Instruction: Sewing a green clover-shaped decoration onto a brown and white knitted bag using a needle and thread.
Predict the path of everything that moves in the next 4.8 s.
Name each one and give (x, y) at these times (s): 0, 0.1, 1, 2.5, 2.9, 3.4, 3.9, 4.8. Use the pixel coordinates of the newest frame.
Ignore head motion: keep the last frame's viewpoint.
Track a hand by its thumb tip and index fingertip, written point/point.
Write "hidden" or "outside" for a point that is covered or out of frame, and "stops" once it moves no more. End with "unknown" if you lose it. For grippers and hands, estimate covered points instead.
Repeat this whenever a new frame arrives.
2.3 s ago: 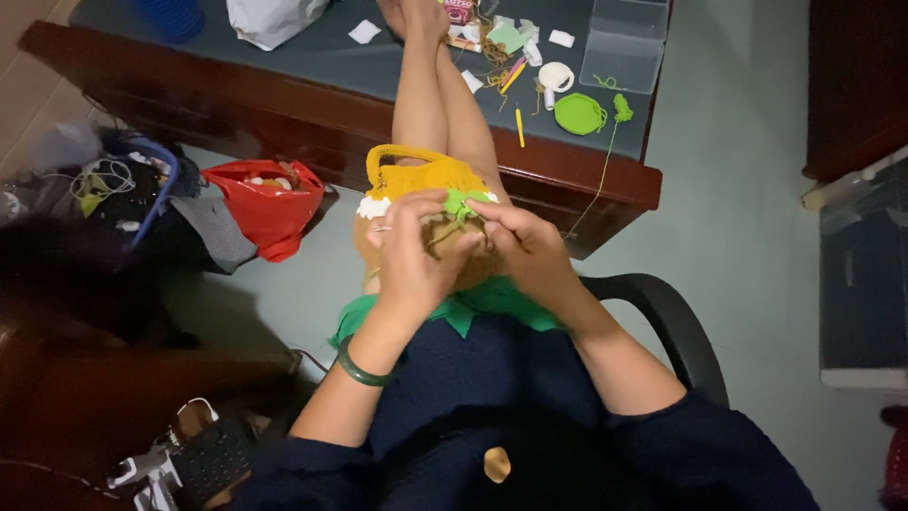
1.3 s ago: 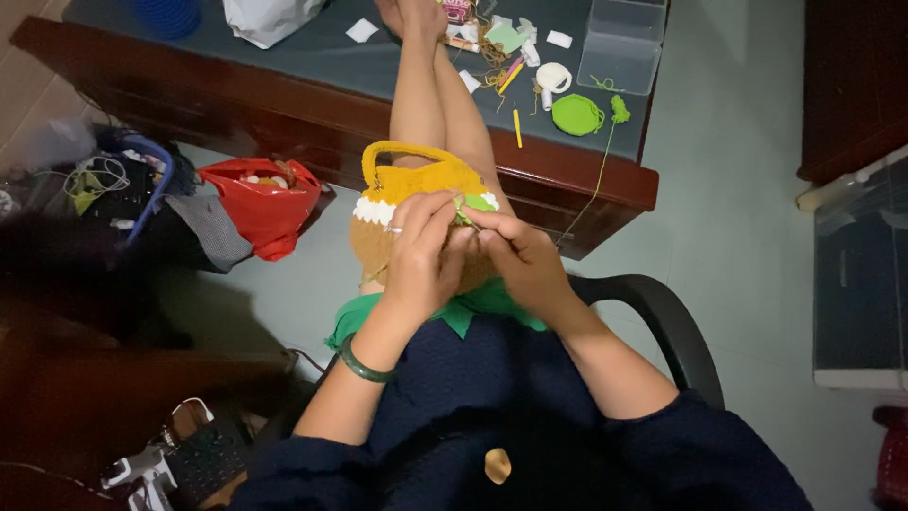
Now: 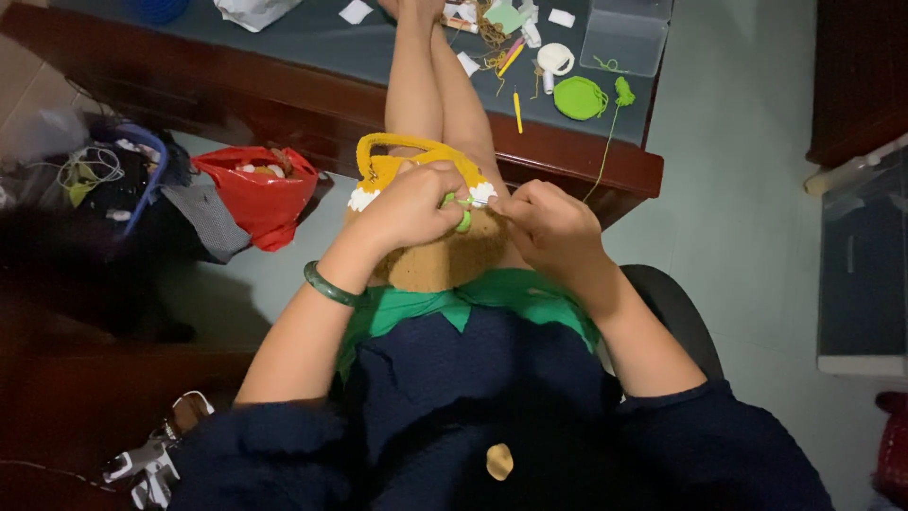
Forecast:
green crocheted clover: (461, 214) (458, 216) (463, 216) (450, 199) (478, 186) (474, 186) (472, 198) (477, 206)
left hand: (456, 204)/(457, 212) (456, 205)/(456, 215) (457, 215)/(465, 221) (474, 194)/(474, 195) (478, 191)/(480, 183) (447, 172)/(451, 170) (465, 169)/(470, 169) (477, 185)/(477, 189)
right hand: (502, 206)/(506, 211) (502, 210)/(510, 216) (504, 222)/(479, 192) (493, 220)/(482, 204) (498, 206)/(489, 191) (489, 204)/(494, 187) (499, 203)/(493, 196) (505, 217)/(489, 184)

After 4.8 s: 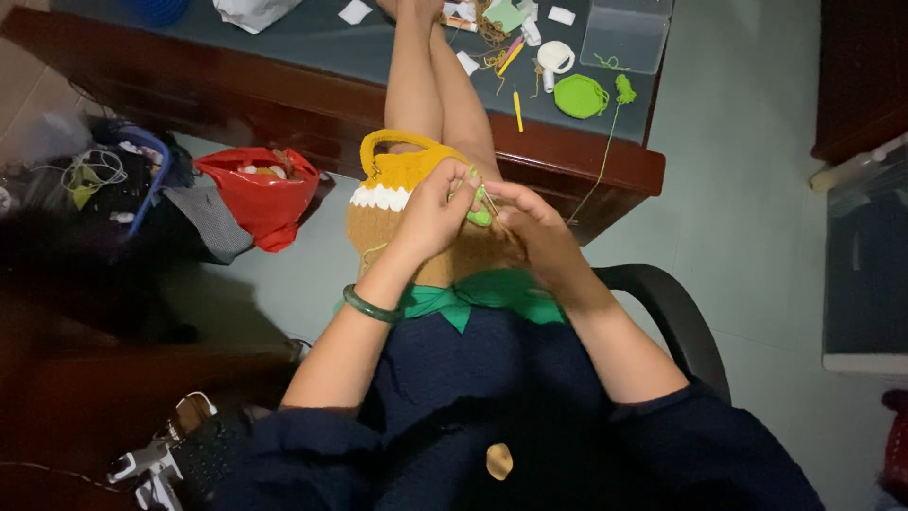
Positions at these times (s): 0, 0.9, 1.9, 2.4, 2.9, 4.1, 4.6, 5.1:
green crocheted clover: (478, 207) (492, 184) (476, 197) (475, 212) (481, 204) (462, 223) (468, 226) (479, 217)
yellow-handled crochet hook: (497, 216) (519, 207) (501, 220) (494, 224) (495, 227) (493, 225) (496, 230) (503, 230)
left hand: (477, 186)/(478, 190) (467, 180)/(481, 185) (467, 205)/(471, 200) (473, 208)/(466, 209) (474, 205)/(467, 208) (465, 212)/(466, 213) (464, 215)/(466, 221) (464, 216)/(476, 213)
right hand: (506, 218)/(490, 185) (523, 207)/(510, 179) (508, 223)/(488, 197) (495, 230)/(481, 214) (499, 221)/(489, 206) (502, 228)/(490, 223) (505, 236)/(492, 224) (508, 232)/(492, 204)

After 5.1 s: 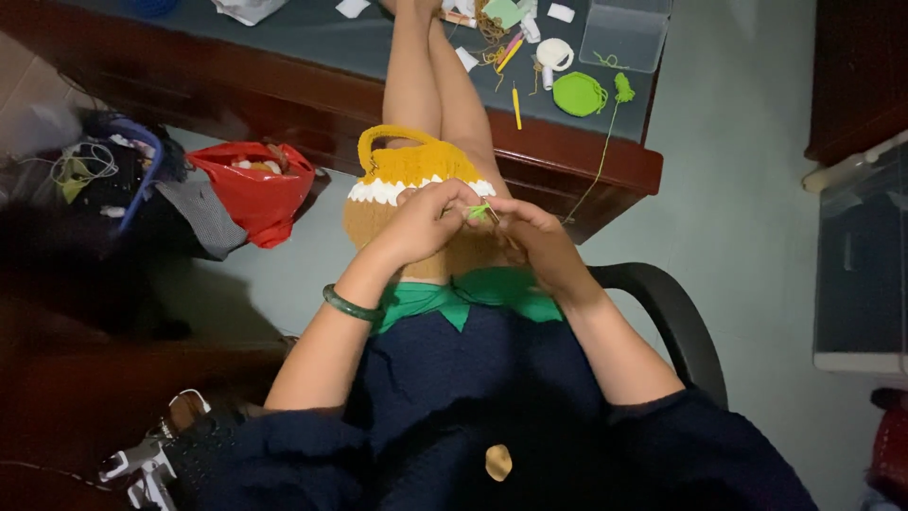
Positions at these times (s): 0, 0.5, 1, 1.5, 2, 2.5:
green crocheted clover: (477, 213) (472, 214) (478, 211) (451, 201) (448, 203) (474, 202)
left hand: (462, 212)/(473, 209) (459, 205)/(473, 210) (479, 227)/(477, 207) (461, 217)/(462, 213) (456, 225)/(447, 230) (466, 221)/(480, 193)

